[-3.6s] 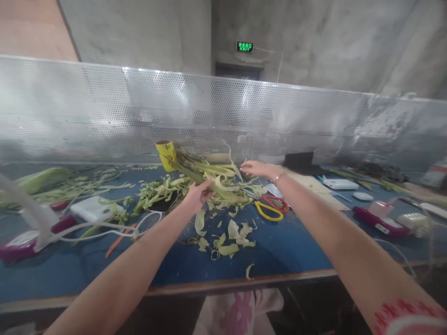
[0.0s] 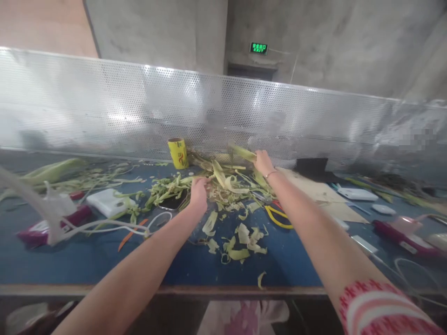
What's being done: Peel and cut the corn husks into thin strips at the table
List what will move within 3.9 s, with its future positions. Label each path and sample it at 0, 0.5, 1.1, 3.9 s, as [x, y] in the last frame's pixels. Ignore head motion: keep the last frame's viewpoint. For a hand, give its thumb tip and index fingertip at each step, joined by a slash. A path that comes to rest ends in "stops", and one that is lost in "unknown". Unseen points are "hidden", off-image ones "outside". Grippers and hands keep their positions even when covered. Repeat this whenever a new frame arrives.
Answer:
yellow and red handled scissors: [277, 213] [277, 213] [277, 213] [262, 216]
long pale corn husk: [221, 176] [217, 170] [244, 207] hidden
yellow-green corn husk: [245, 154] [255, 172] stops
left hand: [207, 180]/[205, 179] [199, 178]/[200, 178] [215, 172]/[227, 177] unknown
right hand: [255, 161]/[254, 156] [219, 179]/[221, 177] [238, 172]/[229, 174] [252, 210]/[251, 197]

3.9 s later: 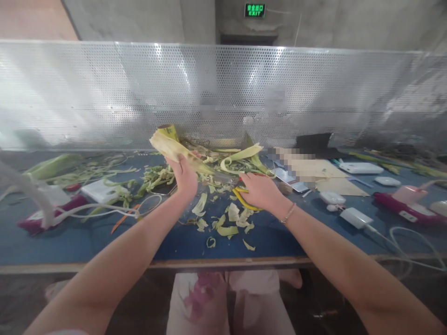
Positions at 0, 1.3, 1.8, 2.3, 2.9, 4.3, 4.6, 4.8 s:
yellow and red handled scissors: [242, 194] [255, 168] [249, 179] [251, 180] [251, 181] stops
long pale corn husk: hidden [211, 181] [209, 183] [208, 187] stops
right hand: [241, 191]/[240, 177] [250, 173]/[249, 166] [242, 185]/[241, 180] [242, 183]/[239, 183] [245, 186]/[240, 187] [244, 186]/[251, 189] unknown

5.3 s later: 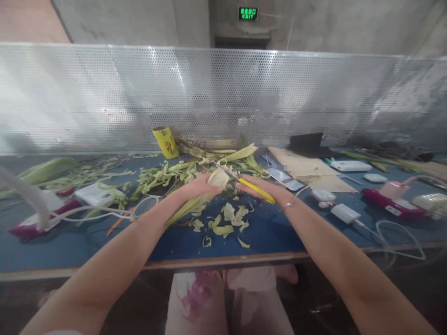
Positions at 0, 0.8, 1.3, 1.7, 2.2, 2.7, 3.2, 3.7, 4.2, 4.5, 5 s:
yellow and red handled scissors: [244, 182] [249, 178] [246, 179] [243, 180] [243, 182] [244, 182] [251, 174] [247, 176] [243, 179] [241, 181] [237, 187]
left hand: [223, 190]/[222, 185] [219, 176]/[214, 171] [215, 169]/[213, 171] [218, 175]/[213, 174] [221, 181]/[218, 178] [222, 182]/[219, 180] [216, 175]/[214, 172] [216, 173]/[213, 174] [213, 173]/[209, 168] [212, 169]/[210, 167] [213, 169]/[209, 169]
right hand: [237, 187]/[237, 188] [240, 182]/[248, 185] unknown

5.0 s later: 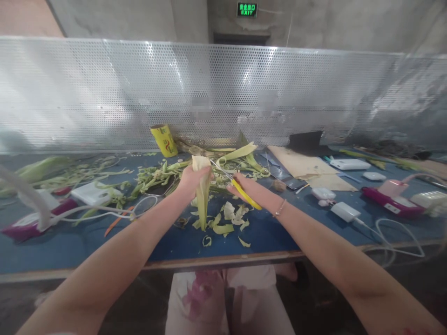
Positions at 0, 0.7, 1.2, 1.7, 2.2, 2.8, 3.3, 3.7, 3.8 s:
yellow and red handled scissors: [237, 185] [233, 186] [232, 186] [237, 185] [238, 185] [243, 184] [248, 189] [247, 191] [246, 192]
long pale corn husk: [203, 189] [208, 193] [208, 192] [206, 192] [202, 192] [204, 194] [190, 188] [194, 190] [194, 190]
left hand: [213, 167]/[209, 167] [215, 170]/[214, 172] [216, 171]/[213, 172] [217, 171]/[213, 171] [219, 173]/[215, 172] [222, 175]/[216, 173] [204, 186]/[206, 180] [204, 191]/[208, 184] [203, 192]/[208, 185]
right hand: [228, 189]/[232, 184] [224, 188]/[229, 184] [223, 190]/[229, 186] [228, 187]/[236, 188] [229, 187]/[235, 189] [235, 184]/[242, 180] [245, 195]/[243, 182] [246, 200]/[242, 189] [245, 201]/[241, 189]

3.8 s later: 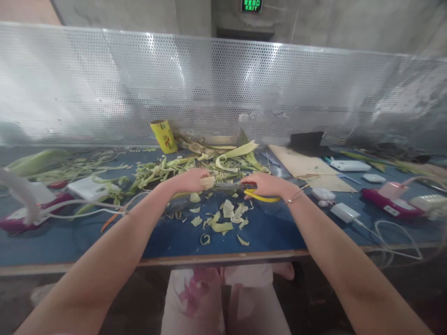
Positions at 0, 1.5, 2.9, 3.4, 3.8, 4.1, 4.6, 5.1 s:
left hand: [202, 189]/[208, 183] [206, 182]/[212, 181] [204, 173]/[211, 176] [203, 177]/[211, 179] [207, 178]/[213, 181] stops

